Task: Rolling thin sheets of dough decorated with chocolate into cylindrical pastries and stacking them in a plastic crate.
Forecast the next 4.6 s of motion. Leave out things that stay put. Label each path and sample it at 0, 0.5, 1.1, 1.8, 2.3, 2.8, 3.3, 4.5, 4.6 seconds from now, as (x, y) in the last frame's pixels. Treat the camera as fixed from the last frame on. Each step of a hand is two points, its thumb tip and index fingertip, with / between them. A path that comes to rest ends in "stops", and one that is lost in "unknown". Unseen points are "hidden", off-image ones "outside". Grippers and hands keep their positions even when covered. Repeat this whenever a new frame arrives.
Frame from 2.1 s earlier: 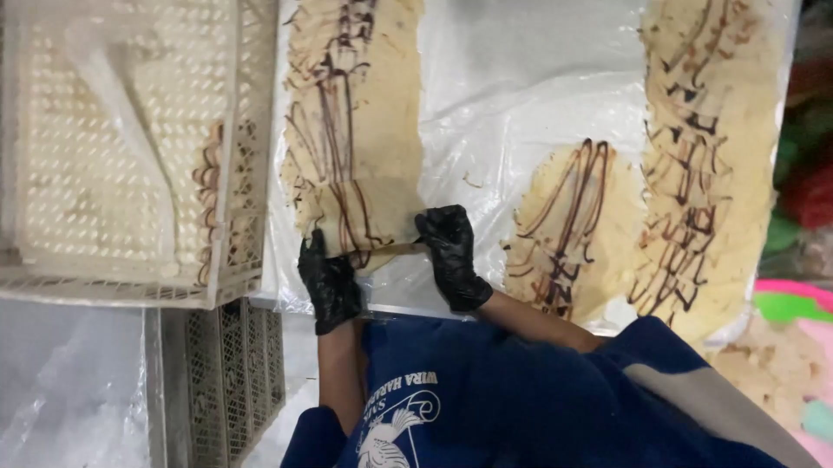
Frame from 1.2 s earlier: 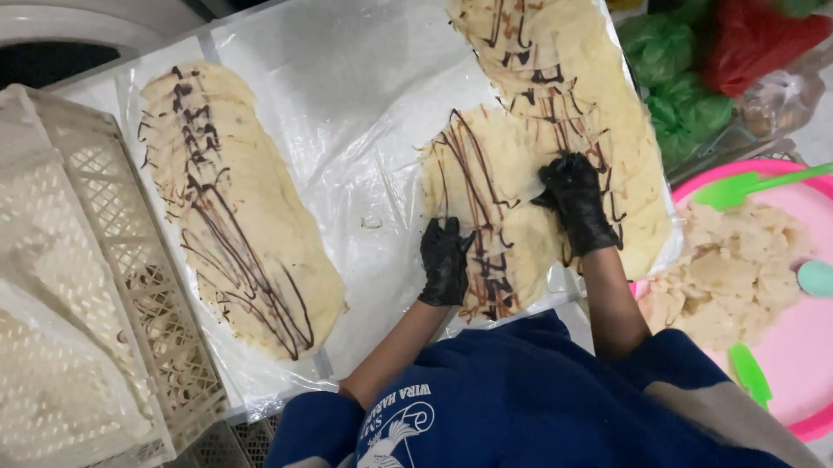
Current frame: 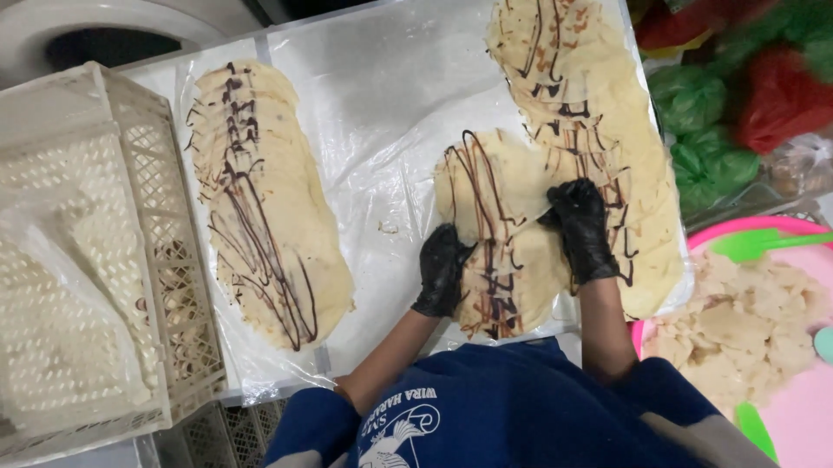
thin chocolate-striped dough sheet: (269, 230) (269, 230) (269, 230) (269, 230) (266, 235) (282, 238) (254, 234) (387, 270) (447, 192)
left hand: (455, 240)/(447, 227) (448, 273)/(452, 252) (241, 224)/(225, 193) (223, 177)/(222, 175) (202, 226)/(202, 212) (241, 201)/(218, 176) (214, 258)/(237, 252) (347, 254)/(349, 265) (392, 207)/(395, 201)
right hand: (548, 188)/(562, 191) (538, 206)/(554, 203) (423, 242)/(427, 226) (259, 199)/(244, 179) (228, 192)/(225, 177) (248, 195)/(246, 179) (277, 301)/(268, 286) (445, 231)/(461, 205) (501, 163)/(522, 140)

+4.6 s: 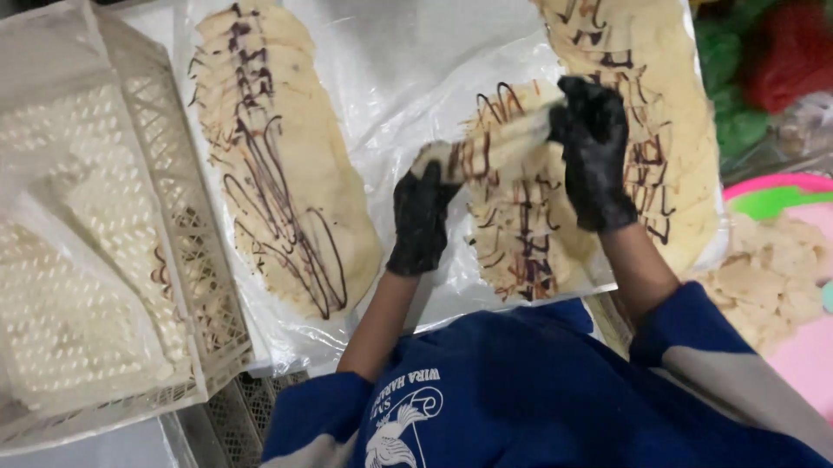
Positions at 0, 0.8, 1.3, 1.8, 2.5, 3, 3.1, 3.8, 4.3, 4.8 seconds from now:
thin chocolate-striped dough sheet: (484, 149) (502, 123) (502, 123) (502, 123) (502, 123) (502, 123) (502, 123) (502, 123) (502, 123) hidden
thin chocolate-striped dough sheet: (280, 175) (280, 175) (280, 175) (280, 175) (288, 194) (272, 187) (279, 201) (315, 260) (457, 170) (507, 93)
left hand: (429, 166)/(430, 161) (448, 204)/(448, 185) (264, 127)/(211, 99) (258, 125)/(229, 100) (236, 148)/(240, 137) (262, 230)/(237, 208) (302, 264)/(260, 241) (297, 300)/(295, 293) (404, 179)/(373, 166) (489, 148)/(466, 121)
right hand: (547, 116)/(570, 91) (528, 158)/(534, 131) (261, 134)/(247, 89) (264, 136)/(245, 97) (246, 147)/(220, 115) (280, 234)/(279, 215) (300, 273)/(292, 245) (349, 238)/(364, 235) (505, 98)/(521, 77) (571, 100)/(580, 84)

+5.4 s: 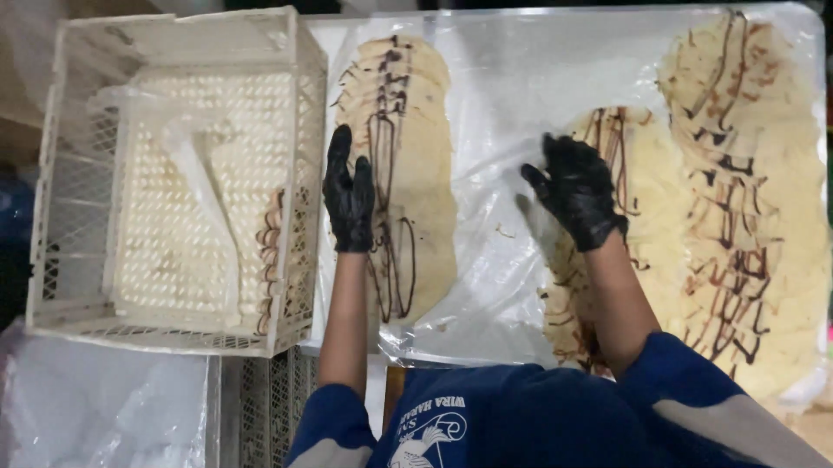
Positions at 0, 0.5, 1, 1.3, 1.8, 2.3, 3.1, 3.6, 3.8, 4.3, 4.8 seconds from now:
thin chocolate-striped dough sheet: (397, 166) (397, 166) (395, 167) (386, 170) (385, 190) (386, 218) (488, 250) (626, 142) (629, 139) (622, 143) (622, 143)
left hand: (365, 146)/(343, 126) (382, 135)/(374, 109) (385, 127)/(376, 111) (363, 128)/(357, 106) (353, 224)/(367, 202) (369, 214)/(378, 212) (440, 241)/(442, 249) (596, 170)/(583, 154) (575, 173)/(571, 167) (387, 96)/(364, 65) (392, 122)/(378, 91)
right hand: (523, 171)/(542, 138) (389, 144)/(382, 114) (382, 129)/(385, 116) (385, 104)/(382, 94) (371, 155)/(359, 148) (429, 266)/(423, 251) (552, 204)/(569, 187) (685, 146)/(700, 136) (699, 148)/(717, 140) (413, 122)/(409, 105) (387, 128)/(387, 99)

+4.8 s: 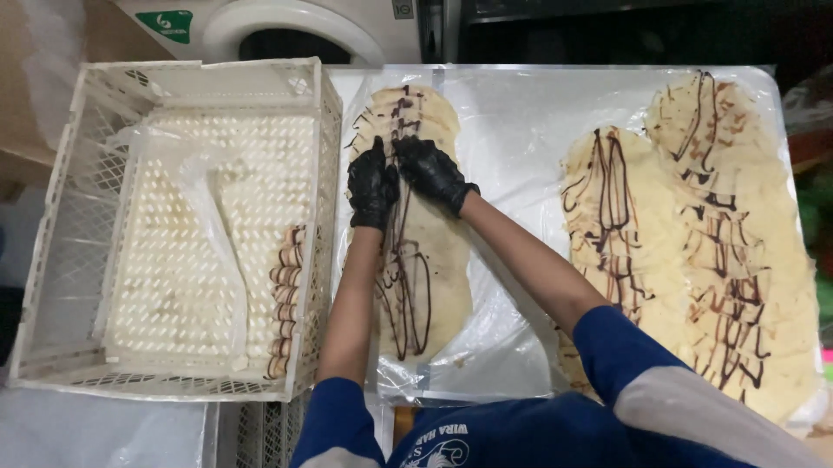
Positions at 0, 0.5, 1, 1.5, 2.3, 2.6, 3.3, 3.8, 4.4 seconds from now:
thin chocolate-striped dough sheet: (411, 199) (400, 199) (393, 230) (396, 248) (604, 149) (599, 161) (604, 152) stops
left hand: (393, 164)/(380, 136) (385, 186)/(367, 193) (365, 271)/(334, 255) (381, 266)/(360, 257) (568, 161)/(552, 135) (577, 194)/(553, 171) (382, 147)/(365, 116) (385, 143)/(374, 127) (375, 138)/(371, 118)
right hand: (391, 171)/(390, 143) (397, 189)/(394, 173) (390, 303)/(387, 280) (417, 274)/(425, 263) (672, 134)/(690, 138) (658, 179)/(675, 182) (389, 160)/(391, 127) (398, 138)/(402, 120) (411, 136)/(393, 115)

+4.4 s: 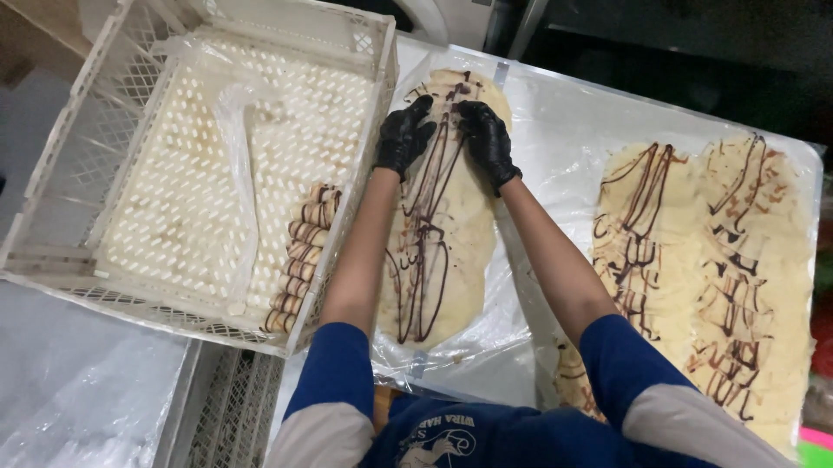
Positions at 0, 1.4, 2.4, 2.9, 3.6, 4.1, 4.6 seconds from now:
thin chocolate-striped dough sheet: (440, 164) (438, 173) (462, 202) (455, 211) (456, 272) (676, 184) (672, 177)
left hand: (429, 119)/(431, 98) (432, 126)/(431, 122) (430, 162)/(435, 163) (436, 199)/(437, 209) (438, 262)/(438, 262) (600, 176)/(600, 177) (598, 210)/(602, 206)
right hand: (469, 127)/(457, 100) (435, 138)/(434, 113) (447, 151)/(444, 147) (456, 256)/(448, 244) (500, 248)/(513, 243) (740, 171)/(756, 164) (713, 206)/(721, 208)

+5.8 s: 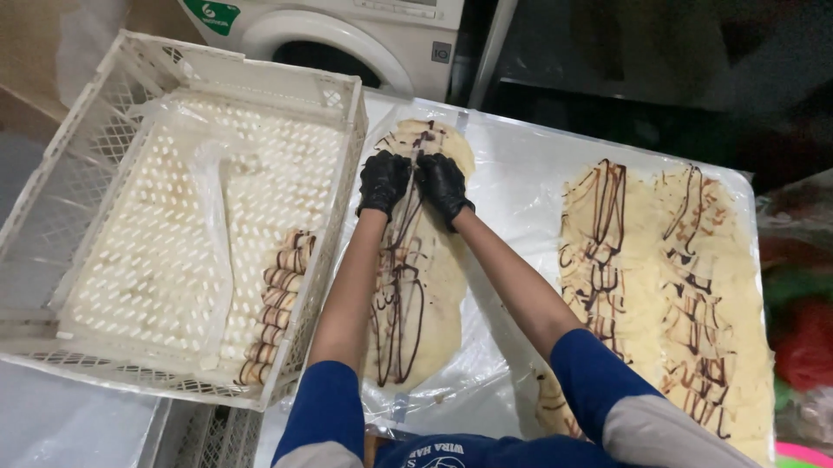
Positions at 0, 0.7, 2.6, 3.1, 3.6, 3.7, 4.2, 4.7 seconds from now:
thin chocolate-striped dough sheet: (411, 202) (405, 234) (615, 180) stops
thin chocolate-striped dough sheet: hidden hidden (412, 187) (412, 187) (415, 192) (417, 191) (418, 195) (411, 211)
left hand: (411, 165)/(408, 159) (384, 214)/(401, 203) (541, 221)/(542, 203) (406, 160)/(400, 123) (413, 157)/(406, 128) (413, 157)/(406, 131) (395, 158)/(388, 144) (394, 203)/(398, 188)
right hand: (414, 170)/(414, 154) (414, 220)/(398, 194) (662, 189)/(674, 187) (423, 165)/(426, 133) (416, 163)/(420, 130) (416, 165)/(419, 149) (411, 150)/(411, 142) (405, 187)/(403, 176)

